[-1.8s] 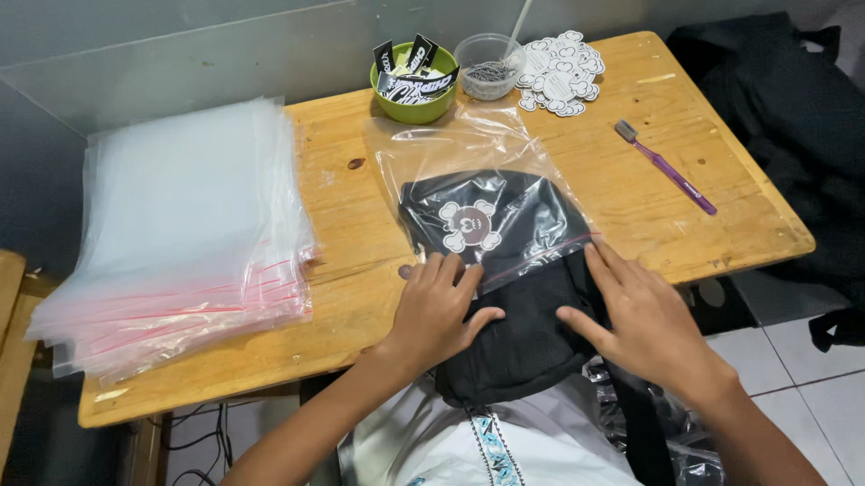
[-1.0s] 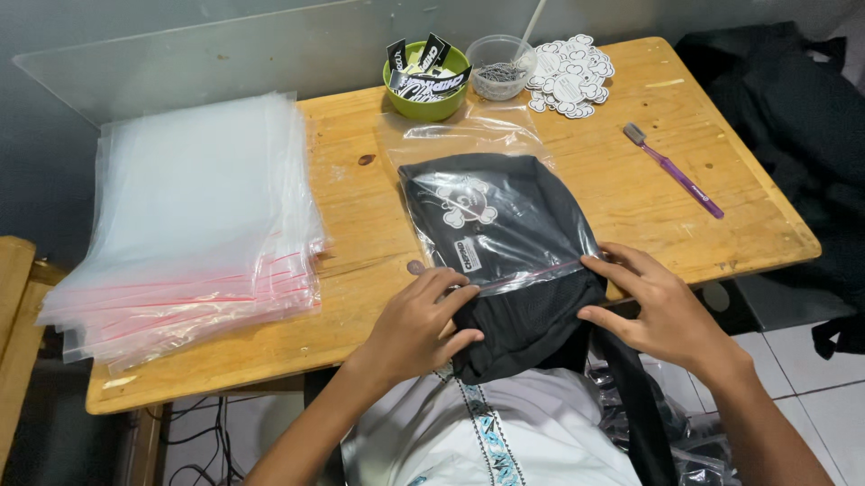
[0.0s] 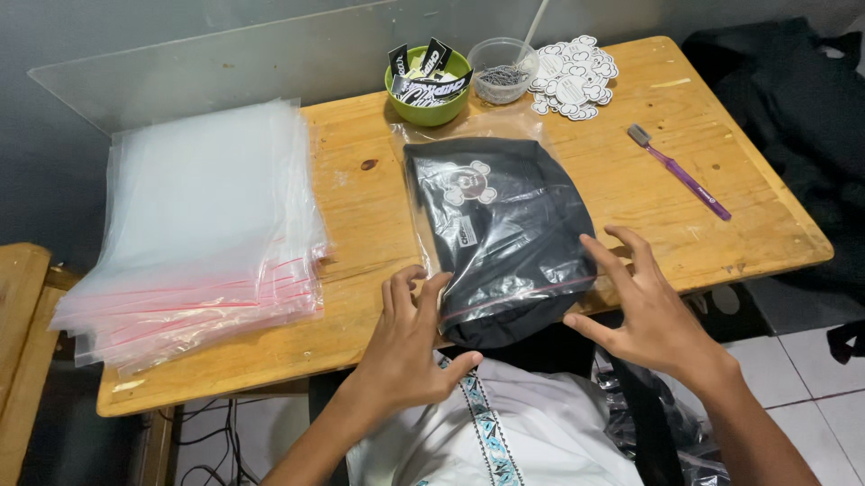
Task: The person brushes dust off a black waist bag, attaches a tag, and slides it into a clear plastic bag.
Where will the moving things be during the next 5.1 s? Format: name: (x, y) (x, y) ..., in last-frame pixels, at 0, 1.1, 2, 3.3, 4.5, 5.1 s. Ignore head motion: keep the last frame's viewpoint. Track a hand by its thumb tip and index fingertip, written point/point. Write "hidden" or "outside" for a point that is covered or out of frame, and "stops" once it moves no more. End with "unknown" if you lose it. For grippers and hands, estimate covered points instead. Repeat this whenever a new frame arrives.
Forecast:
black waist bag with skull tag: (503, 236) (502, 218) (502, 217) (495, 207) (493, 201) (497, 210)
black rectangular logo sticker: hidden hidden hidden (547, 206) (502, 219) (500, 214)
left hand: (479, 357)/(450, 282) (444, 325)/(445, 300) (434, 144)/(422, 126) (495, 313)/(491, 289) (500, 287)/(500, 281) (497, 323)/(500, 275)
right hand: (571, 322)/(582, 237) (626, 284)/(584, 254) (481, 105)/(482, 98) (588, 226)/(590, 213) (501, 299)/(505, 223) (544, 333)/(545, 313)

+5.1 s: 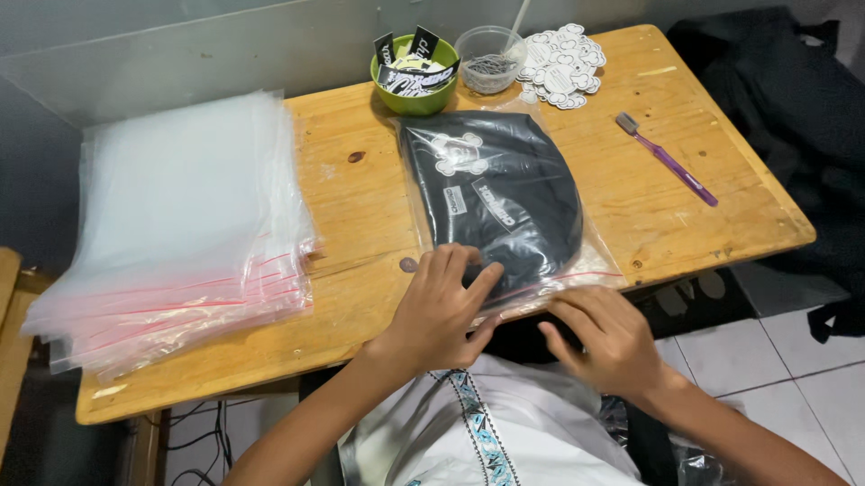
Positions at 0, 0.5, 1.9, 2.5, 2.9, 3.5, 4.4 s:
left hand: (495, 317)/(497, 268) (502, 293)/(497, 273) (519, 309)/(532, 258) (505, 310)/(537, 256) stops
right hand: (542, 325)/(543, 305) (617, 283)/(624, 279) (601, 273)/(609, 279) (596, 273)/(601, 281) (584, 275)/(595, 285) (575, 276)/(584, 284) (559, 273)/(566, 282)

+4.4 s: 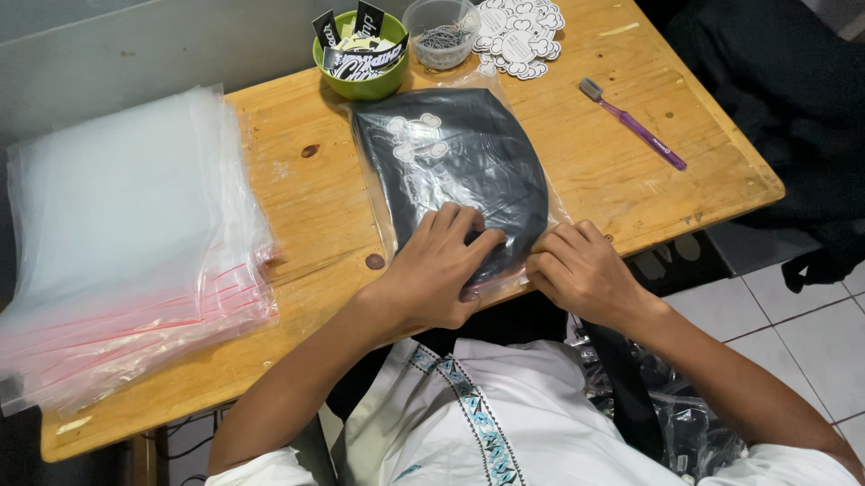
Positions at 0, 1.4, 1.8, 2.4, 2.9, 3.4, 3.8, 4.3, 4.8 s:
left hand: (470, 300)/(497, 239) (465, 294)/(492, 243) (466, 292)/(491, 243) (466, 286)/(496, 239) (456, 292)/(448, 254) (457, 285)/(437, 254) (458, 289)/(421, 247) (440, 288)/(413, 249) (441, 286)/(416, 247)
right hand: (523, 256)/(531, 264) (502, 266)/(514, 269) (498, 266)/(508, 270) (495, 269)/(504, 276) (486, 269)/(497, 276) (481, 271)/(489, 278) (486, 270)/(493, 276) (485, 278)/(491, 280) (480, 276)/(487, 280)

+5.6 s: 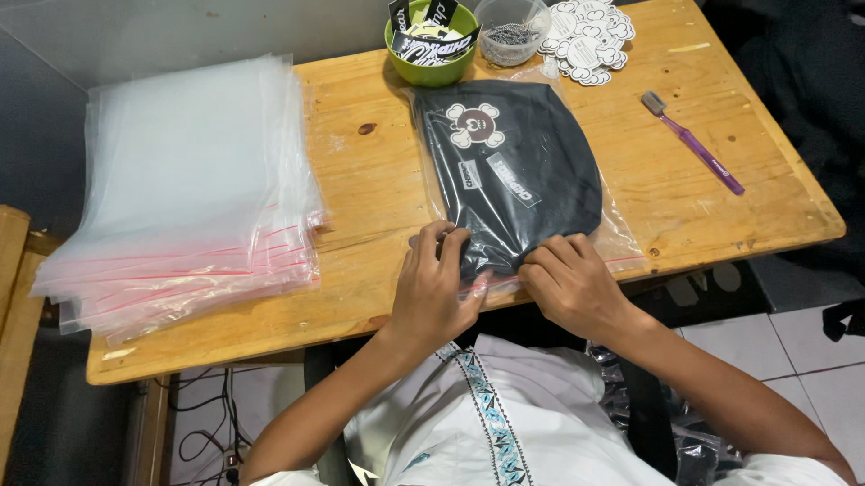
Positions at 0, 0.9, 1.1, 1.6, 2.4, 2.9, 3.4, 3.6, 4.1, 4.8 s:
black waist bag with skull tag: (508, 175) (509, 177) (509, 177) (509, 179) (507, 179) (508, 179) (506, 180) (504, 180) (505, 179) (492, 190)
clear zip plastic bag: (512, 182) (513, 184) (513, 183) (513, 184) (512, 186) (512, 186) (510, 186) (509, 187) (510, 186) (494, 196)
black rectangular logo sticker: (512, 180) (513, 181) (513, 181) (513, 181) (509, 183) (508, 183) (509, 184) (509, 186) (509, 187) (487, 191)
left hand: (485, 276)/(468, 233) (478, 282)/(471, 236) (476, 287)/(472, 236) (474, 299)/(471, 243) (467, 294)/(467, 245) (466, 307)/(470, 247) (467, 305)/(469, 247) (466, 307)/(470, 246) (462, 305)/(467, 246) (442, 310)/(432, 255)
right hand: (520, 267)/(527, 276) (507, 270)/(518, 277) (503, 270)/(517, 281) (498, 274)/(508, 285) (483, 282)/(496, 290) (476, 283)/(485, 286) (476, 285)/(478, 288) (476, 284)/(477, 289) (468, 285)/(472, 288) (524, 224)/(539, 200)

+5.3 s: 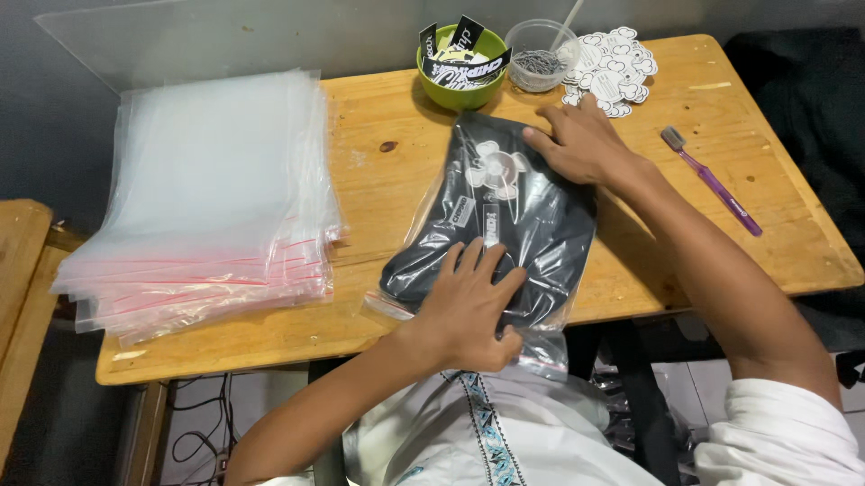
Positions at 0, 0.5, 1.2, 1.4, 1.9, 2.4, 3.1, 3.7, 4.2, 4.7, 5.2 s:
black waist bag with skull tag: (500, 227) (574, 222) (569, 240) (525, 239) (520, 239) (522, 240) (527, 243) (535, 249) (536, 248) (534, 247) (531, 241)
clear zip plastic bag: (497, 234) (569, 228) (561, 247) (519, 246) (516, 245) (517, 247) (521, 250) (528, 255) (529, 255) (527, 253) (526, 247)
black rectangular logo sticker: (492, 224) (554, 219) (556, 235) hidden hidden hidden hidden hidden hidden hidden hidden
left hand: (509, 336)/(519, 275) (556, 299)/(568, 248) (494, 262)/(488, 248) (479, 269)/(473, 262) (523, 212)/(540, 163) (518, 220)/(534, 173) (514, 226)/(527, 184) (518, 207)/(553, 174) (513, 209)/(547, 182) (514, 210)/(546, 183) (512, 276)/(513, 241)
right hand: (523, 133)/(539, 120) (651, 157)/(685, 156) (610, 203)/(578, 185) (533, 246)/(523, 213) (532, 258)/(545, 199) (504, 278)/(538, 201) (504, 282)/(532, 213) (506, 284)/(529, 219) (504, 281)/(532, 218) (535, 270)/(531, 227) (523, 209)/(530, 213)

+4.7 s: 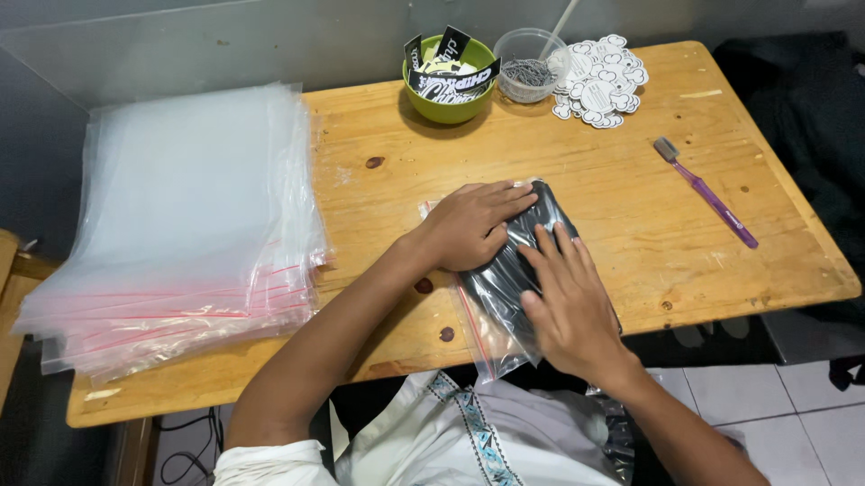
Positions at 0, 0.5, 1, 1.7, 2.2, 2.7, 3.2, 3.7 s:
black waist bag with skull tag: (524, 267) (521, 265) (518, 270) (515, 267) (519, 268) (519, 270) (567, 272) outside
clear zip plastic bag: (518, 274) (516, 271) (513, 275) (512, 273) (515, 274) (515, 275) (561, 276) outside
black rectangular logo sticker: hidden hidden hidden hidden hidden hidden (554, 266) (812, 363)
left hand: (502, 228)/(535, 199) (502, 303)/(503, 264) (500, 302)/(499, 267) (501, 302)/(498, 269) (501, 301)/(499, 266) (491, 290)/(495, 259) (496, 265)/(476, 232) (759, 298)/(762, 239)
right hand: (526, 294)/(520, 248) (512, 230)/(520, 232) (419, 195)/(431, 197) (411, 194)/(429, 200) (418, 199)/(433, 207) (428, 201)/(437, 181) (597, 251)/(604, 225) outside

